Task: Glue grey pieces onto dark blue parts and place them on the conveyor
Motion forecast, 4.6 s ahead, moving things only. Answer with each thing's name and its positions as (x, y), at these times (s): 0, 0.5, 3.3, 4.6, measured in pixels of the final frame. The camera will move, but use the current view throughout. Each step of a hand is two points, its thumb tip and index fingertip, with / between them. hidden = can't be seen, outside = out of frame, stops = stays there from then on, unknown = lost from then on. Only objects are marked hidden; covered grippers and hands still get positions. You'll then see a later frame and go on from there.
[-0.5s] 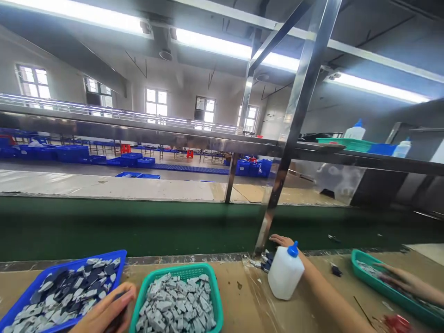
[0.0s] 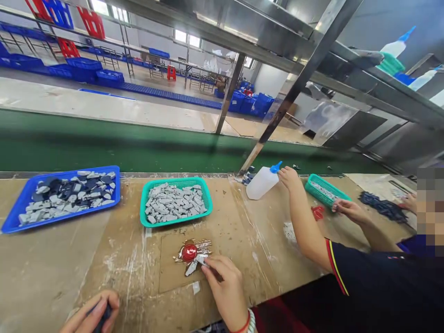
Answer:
small grey piece: (202, 259) (208, 252) hidden hidden
small grey piece: hidden hidden (196, 216) (210, 253)
right hand: (207, 265)/(202, 261) (212, 257)/(207, 254) (204, 218)/(194, 216) (215, 256)/(211, 254)

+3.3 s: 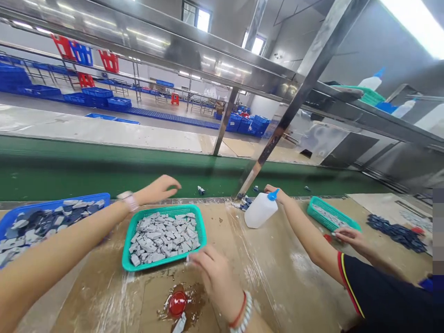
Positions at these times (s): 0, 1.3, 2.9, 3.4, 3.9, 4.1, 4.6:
small grey piece: (189, 259) (203, 308) hidden hidden hidden hidden hidden
dark blue plastic part: hidden hidden (206, 196) (206, 196) (202, 188) (199, 187) (174, 200)
small grey piece: hidden hidden hidden hidden hidden (227, 230) (226, 302)
right hand: (197, 261)/(185, 259) (209, 314)/(205, 310) (177, 204)/(177, 213) unknown

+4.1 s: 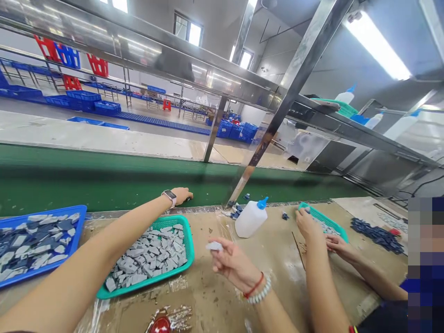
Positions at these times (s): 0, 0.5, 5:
dark blue plastic part: (189, 197) (158, 215) hidden
small grey piece: (215, 246) (214, 329) hidden
left hand: (192, 202)/(191, 198) (161, 220)/(160, 208) outside
right hand: (217, 249)/(206, 244) (214, 332)/(207, 306) outside

